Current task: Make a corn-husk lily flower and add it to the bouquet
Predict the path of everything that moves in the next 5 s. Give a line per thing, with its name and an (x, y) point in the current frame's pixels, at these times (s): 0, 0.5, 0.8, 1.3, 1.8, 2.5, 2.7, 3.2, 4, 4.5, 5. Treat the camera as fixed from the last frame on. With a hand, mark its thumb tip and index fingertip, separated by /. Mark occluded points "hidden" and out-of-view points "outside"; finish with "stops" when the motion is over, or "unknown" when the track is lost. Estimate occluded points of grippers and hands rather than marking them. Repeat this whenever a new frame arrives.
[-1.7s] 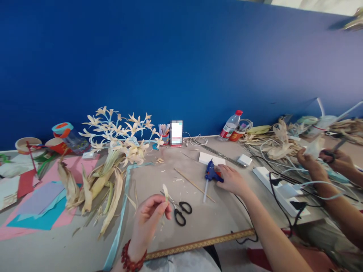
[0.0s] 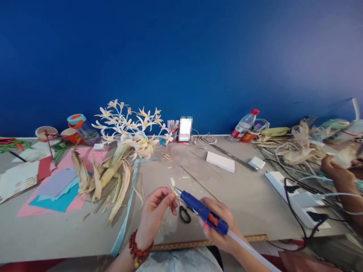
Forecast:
corn-husk flower with thin stem: (173, 187) (173, 191) (173, 191) (174, 191) (174, 190) (174, 190) (173, 191) (172, 191) (154, 182) (160, 186) (158, 184)
blue hot glue gun: (203, 211) (200, 220) (201, 221) (203, 221) (203, 221) (204, 221) (202, 225) (202, 222) (223, 174) stops
left hand: (173, 193)/(173, 199) (174, 195)/(172, 205) (174, 195)/(173, 204) (175, 195)/(173, 205) (175, 195)/(173, 204) (175, 195)/(172, 204) (174, 195)/(171, 205) (172, 195)/(169, 204) (156, 189)/(155, 193) (162, 193)/(161, 198) (160, 190)/(159, 194)
right hand: (203, 219)/(201, 217) (200, 226)/(197, 215) (199, 224)/(198, 215) (201, 220)/(203, 218) (201, 221)/(203, 217) (201, 222)/(201, 217) (201, 221)/(200, 218) (203, 219)/(200, 214) (227, 181)/(227, 175) (180, 155)/(180, 155) (172, 158)/(174, 159)

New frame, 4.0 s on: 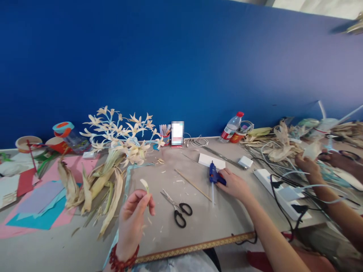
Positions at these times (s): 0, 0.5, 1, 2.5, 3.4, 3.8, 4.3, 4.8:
corn-husk flower with thin stem: (146, 188) (153, 192) (150, 190) (169, 197) (169, 198) stops
small corn-husk petal: hidden hidden (164, 160) (177, 193) (174, 196) (174, 196) stops
left hand: (148, 195)/(148, 199) (154, 198)/(154, 203) (153, 196)/(152, 200) (170, 202)/(170, 208) (170, 204)/(169, 209) stops
right hand: (219, 182)/(219, 176) (172, 158)/(173, 159) (165, 162)/(167, 163) (177, 195)/(181, 195) (172, 198)/(177, 196) (171, 198)/(178, 196) (172, 197)/(177, 197) (173, 201)/(174, 197)

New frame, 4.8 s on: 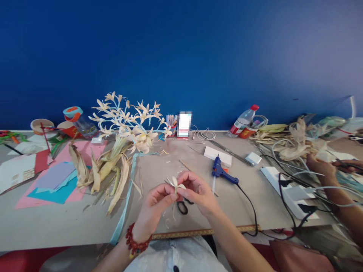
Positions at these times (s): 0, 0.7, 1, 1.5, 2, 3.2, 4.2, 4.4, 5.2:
corn-husk flower with thin stem: (176, 187) (180, 191) (179, 190) (172, 187) (171, 184) (167, 179) (172, 184) stops
blue hot glue gun: (218, 170) (218, 170) (218, 170) (218, 170) (218, 170) (235, 158) (206, 210) stops
small corn-husk petal: (181, 187) (186, 195) (182, 193) hidden hidden hidden hidden hidden hidden
left hand: (176, 193)/(176, 197) (179, 196)/(179, 202) (177, 196)/(178, 199) (174, 193)/(175, 198) (170, 188)/(173, 194) (168, 185)/(168, 192) (174, 190)/(171, 197) stops
right hand: (179, 189)/(180, 186) (183, 195)/(183, 193) (185, 196)/(182, 186) (197, 187)/(198, 192) (184, 193)/(184, 197) (232, 165)/(230, 162) (199, 213)/(200, 214) (200, 213)/(201, 214) (203, 217)/(205, 218)

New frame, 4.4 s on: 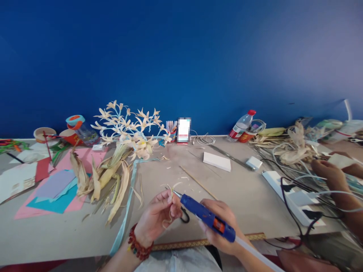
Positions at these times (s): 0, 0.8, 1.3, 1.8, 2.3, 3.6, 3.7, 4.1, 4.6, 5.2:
corn-husk flower with thin stem: (172, 191) (172, 192) (173, 192) (172, 192) (172, 191) (165, 183) (165, 184) (151, 184) (162, 187) (161, 186)
blue hot glue gun: (207, 216) (207, 219) (206, 220) (206, 220) (205, 217) (219, 176) stops
left hand: (174, 198)/(172, 205) (174, 198)/(173, 204) (174, 198)/(174, 203) (173, 198)/(172, 205) (174, 198)/(171, 206) (166, 189)/(165, 195) (166, 190)/(167, 197) (153, 189)/(153, 195) (162, 193)/(161, 200) (161, 192)/(160, 199)
right hand: (202, 221)/(203, 222) (204, 225)/(206, 226) (203, 225)/(208, 227) (204, 227)/(207, 227) (204, 224)/(208, 225) (193, 187)/(187, 172) (176, 191)/(170, 178) (249, 151)/(239, 153) (172, 158)/(171, 157) (165, 157)/(165, 154)

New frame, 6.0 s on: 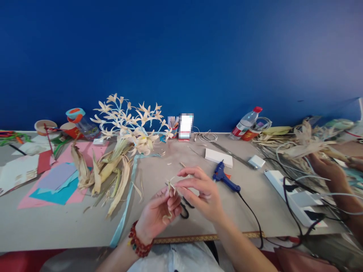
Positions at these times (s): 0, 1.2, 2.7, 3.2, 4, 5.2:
corn-husk flower with thin stem: (170, 185) (169, 189) (172, 192) (174, 197) (175, 199) (166, 182)
small corn-husk petal: (174, 187) (172, 189) (177, 194) (183, 196) (183, 199) hidden
left hand: (172, 192)/(169, 199) (172, 193)/(169, 198) (172, 196)/(171, 203) (173, 198)/(172, 199) (171, 197)/(173, 199) (168, 189)/(167, 190)
right hand: (183, 187)/(175, 187) (179, 184)/(171, 184) (178, 196)/(178, 195) (176, 204)/(178, 198) (179, 200)/(179, 204) (173, 188)/(169, 187)

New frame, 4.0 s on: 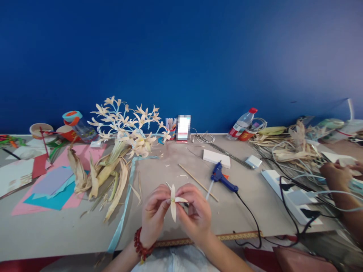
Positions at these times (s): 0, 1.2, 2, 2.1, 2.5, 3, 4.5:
corn-husk flower with thin stem: (173, 200) (164, 184) (157, 181) (158, 181) (160, 182) (154, 180) (163, 183)
left hand: (169, 199)/(171, 200) (167, 191)/(165, 192) (159, 187)/(158, 189) (161, 188)/(159, 190) (162, 189)/(160, 190) (155, 187)/(153, 190) (164, 190)/(162, 188)
right hand: (177, 202)/(177, 205) (171, 189)/(167, 188) (192, 181)/(187, 176) (182, 186)/(177, 176) (165, 185)/(161, 189) (248, 167)/(258, 169) (176, 195)/(176, 201)

